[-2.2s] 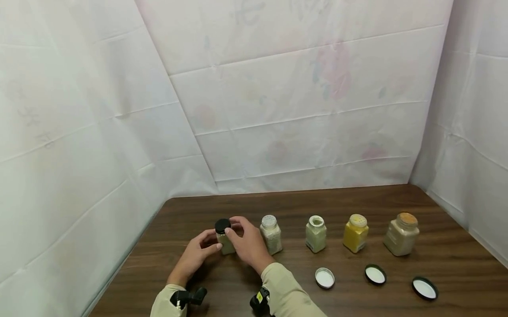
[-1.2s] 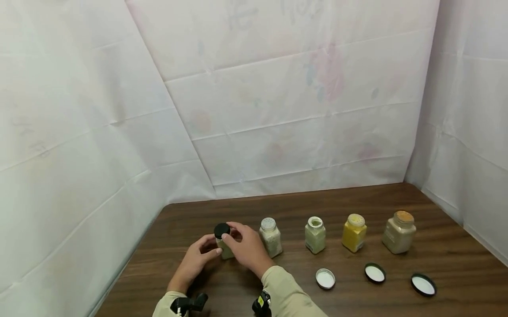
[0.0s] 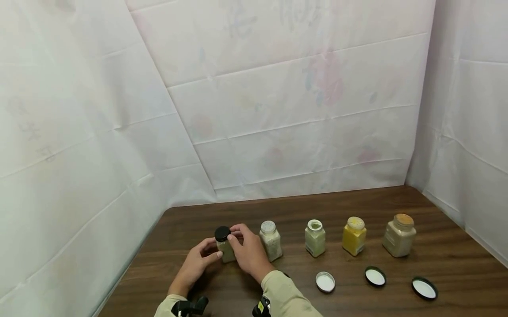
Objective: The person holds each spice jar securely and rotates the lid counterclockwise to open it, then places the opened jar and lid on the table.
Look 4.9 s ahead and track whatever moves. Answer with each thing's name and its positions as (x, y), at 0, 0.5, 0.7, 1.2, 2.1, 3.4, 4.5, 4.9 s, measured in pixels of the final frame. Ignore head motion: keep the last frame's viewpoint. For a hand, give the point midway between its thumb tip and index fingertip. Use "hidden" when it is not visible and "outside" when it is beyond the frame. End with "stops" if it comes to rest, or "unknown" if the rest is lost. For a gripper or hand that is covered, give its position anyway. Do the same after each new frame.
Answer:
black jar lid with white liner: (222, 233) (222, 233) (223, 233) (223, 233) (221, 229) (231, 240) (234, 251) (232, 257)
right hand: (222, 233) (220, 233) (219, 233) (216, 234) (215, 230) (222, 241) (224, 253) (222, 259)

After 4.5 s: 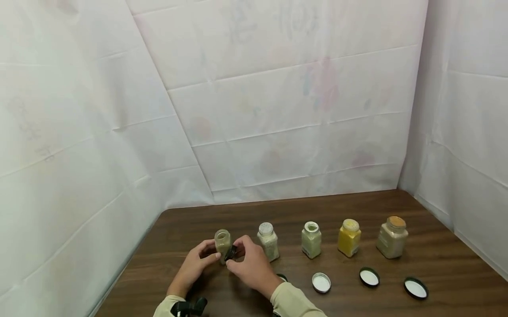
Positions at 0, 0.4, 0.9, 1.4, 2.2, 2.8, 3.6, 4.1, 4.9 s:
black jar lid with white liner: (232, 252) (230, 258) (227, 261) (228, 262) (230, 277) (228, 282) (220, 294) (219, 295) (222, 299)
right hand: (222, 254) (220, 260) (217, 265) (218, 265) (217, 279) (216, 286) (206, 298) (204, 300) (210, 302)

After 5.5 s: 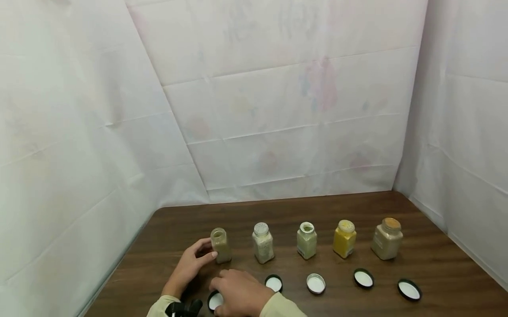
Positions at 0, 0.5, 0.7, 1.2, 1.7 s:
right hand: (205, 306) (203, 300) (207, 293) (229, 283) (252, 275)

